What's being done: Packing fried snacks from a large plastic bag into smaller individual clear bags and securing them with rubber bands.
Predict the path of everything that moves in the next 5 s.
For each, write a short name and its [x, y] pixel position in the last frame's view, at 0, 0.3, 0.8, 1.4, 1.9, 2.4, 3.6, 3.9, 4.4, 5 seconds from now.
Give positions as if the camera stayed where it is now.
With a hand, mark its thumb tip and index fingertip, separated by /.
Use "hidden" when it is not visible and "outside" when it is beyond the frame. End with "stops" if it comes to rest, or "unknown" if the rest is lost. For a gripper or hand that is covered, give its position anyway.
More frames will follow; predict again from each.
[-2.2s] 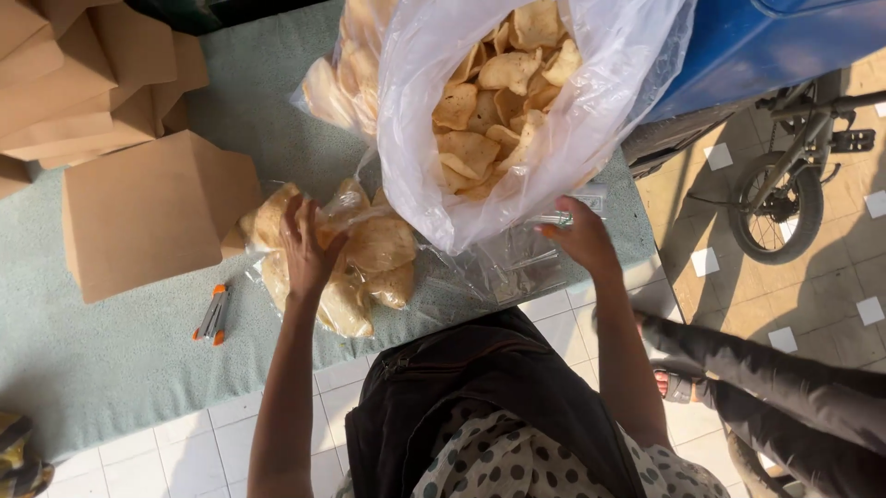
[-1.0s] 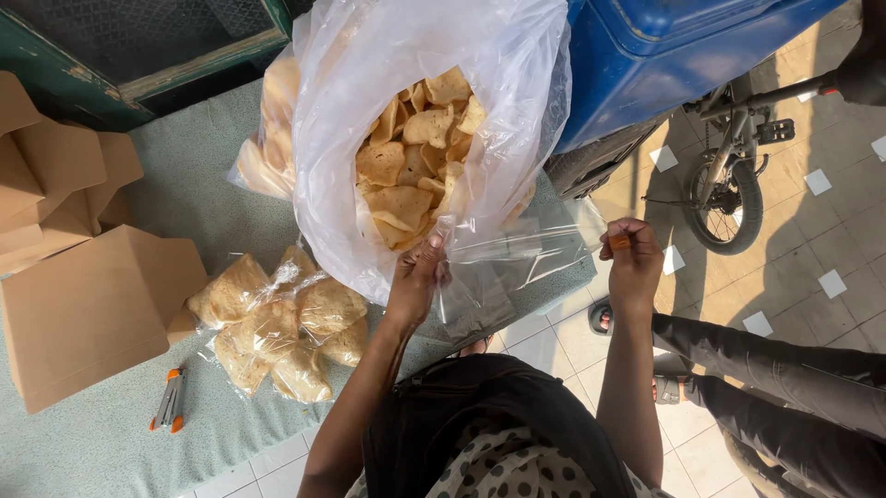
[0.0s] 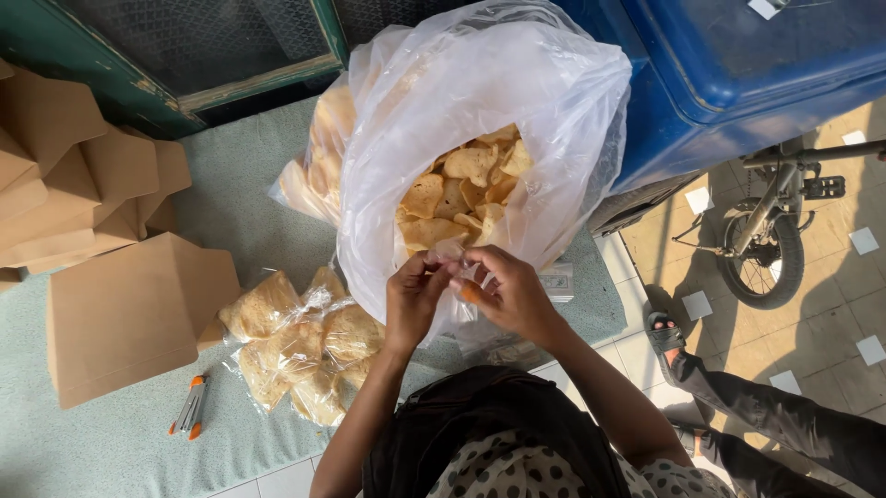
small clear plastic bag: [454, 284] [462, 233] [377, 213] [487, 226] [491, 216] [506, 207] [519, 287] [482, 273] [441, 358] [577, 383]
broad golden fried cracker: hidden hidden hidden [480, 300] [511, 260] [513, 228] [518, 298] [477, 327] [425, 365] [577, 383]
left hand: [450, 266]/[452, 264] [433, 235]/[423, 239] [356, 200]/[349, 204] [458, 219]/[455, 209] [472, 254]/[475, 246] [479, 270]/[476, 264] [500, 343]/[510, 304] [509, 356]/[525, 306] [492, 353]/[492, 344] [535, 304]/[541, 307]
right hand: [455, 284]/[463, 260] [487, 219]/[482, 217] [448, 144]/[451, 120] [525, 288]/[515, 289] [559, 282]/[549, 273] [526, 277]/[541, 266] [537, 277]/[529, 275] [501, 312]/[508, 298] [524, 338]/[528, 323] [523, 304]/[510, 297]

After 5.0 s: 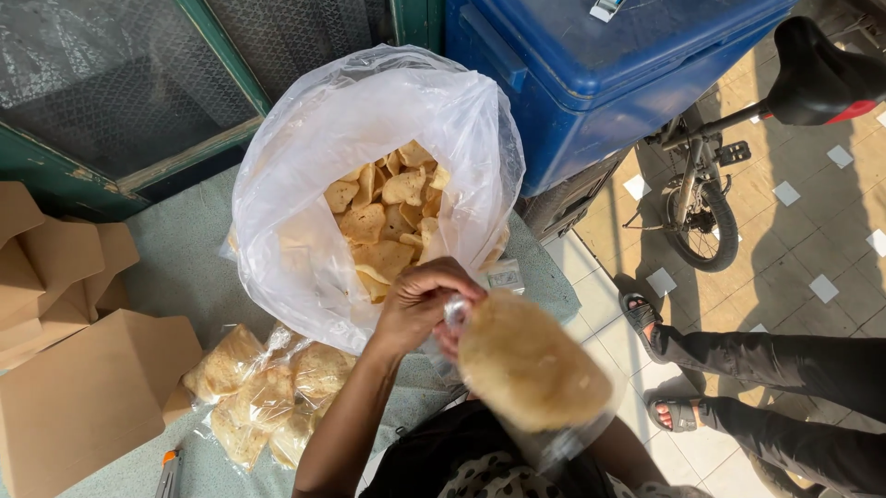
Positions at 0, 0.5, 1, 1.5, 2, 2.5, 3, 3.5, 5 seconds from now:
small clear plastic bag: [529, 362] [458, 311] [499, 274] [517, 289] [530, 241] [497, 266] [490, 266] [274, 388] [246, 353]
broad golden fried cracker: [529, 362] [455, 314] [485, 306] [516, 299] [532, 239] [496, 256] [496, 256] [269, 396] [246, 353]
left hand: [469, 295]/[473, 296] [455, 302]/[463, 293] [488, 270]/[496, 248] [499, 272]/[502, 263] [511, 274]/[514, 261] [503, 300]/[505, 300] [461, 283]/[474, 276] [299, 376]/[301, 375] [429, 276]/[419, 287]
right hand: [471, 301]/[459, 298] [479, 308]/[479, 298] [492, 278]/[500, 258] [541, 270]/[566, 253] [516, 280]/[539, 262] [511, 289]/[530, 268] [472, 298]/[472, 293] [474, 303]/[472, 299] [416, 329]/[428, 252]

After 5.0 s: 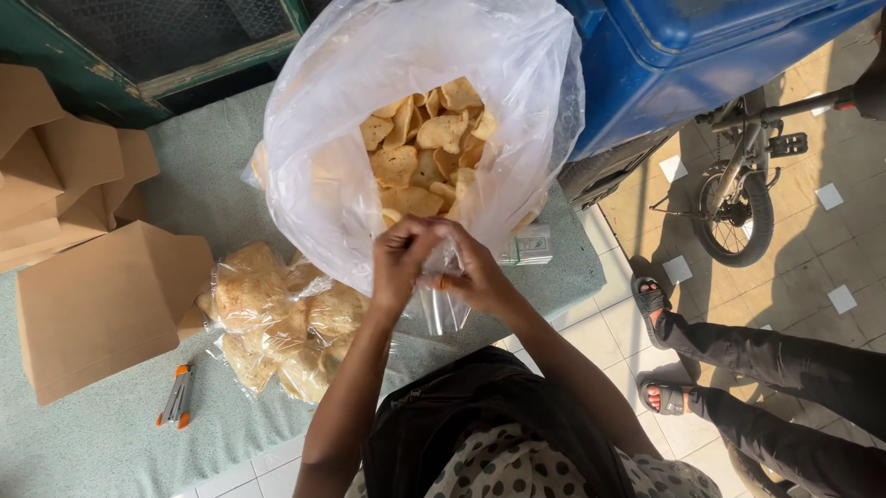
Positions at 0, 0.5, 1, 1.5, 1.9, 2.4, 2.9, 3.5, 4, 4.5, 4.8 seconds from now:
small clear plastic bag: [440, 284] [406, 250] [588, 210] [518, 225] [450, 272] [420, 252] [376, 185] [367, 186] [409, 214] [412, 217] [423, 212]
oblong golden fried cracker: hidden hidden hidden hidden hidden hidden hidden hidden [466, 215] [444, 216] [437, 225]
small clear plastic bag: [446, 304] [458, 309] [435, 324] stops
left hand: [442, 237]/[430, 248] [479, 229]/[470, 232] [543, 257]/[539, 219] [437, 236]/[446, 251] [413, 268]/[404, 273] [394, 251]/[387, 238] [381, 208]/[378, 204] [374, 208]/[366, 207] [401, 177]/[396, 170] [413, 203]/[417, 195] [421, 212]/[423, 205]
right hand: [423, 291]/[445, 212] [482, 331]/[478, 280] [596, 183]/[590, 177] [594, 189]/[590, 182] [464, 276]/[484, 244] [454, 244]/[448, 237] [380, 86]/[385, 84] [391, 115]/[396, 111] [486, 260]/[497, 253] [462, 257]/[470, 250] [464, 258]/[462, 246]

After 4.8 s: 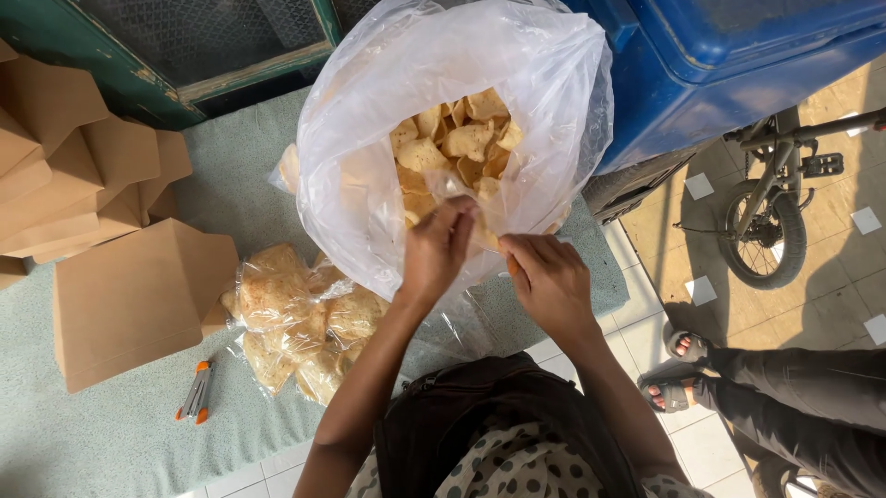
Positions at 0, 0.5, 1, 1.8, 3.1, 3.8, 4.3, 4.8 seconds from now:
small clear plastic bag: [468, 208] [493, 209] [478, 248] [452, 312] [476, 263] [460, 270] [428, 362] [304, 273]
oblong golden fried cracker: [483, 221] [488, 230] [494, 304] [434, 333] hidden [457, 281] [430, 368] [312, 278]
small clear plastic bag: [457, 326] [457, 326] [457, 326] [457, 326] [457, 326] [457, 326] [457, 326] [441, 336]
left hand: [465, 208]/[467, 201] [462, 240]/[444, 175] [503, 249]/[518, 247] [473, 308]/[482, 301] [479, 245]/[486, 226] [457, 240]/[467, 248] [439, 313]/[441, 310] [274, 284]/[234, 289]
right hand: [509, 256]/[508, 243] [512, 223]/[540, 160] [516, 188]/[559, 101] [511, 299]/[511, 312] [486, 253]/[492, 227] [476, 261]/[470, 252] [472, 247]/[479, 243] [443, 320]/[440, 312]

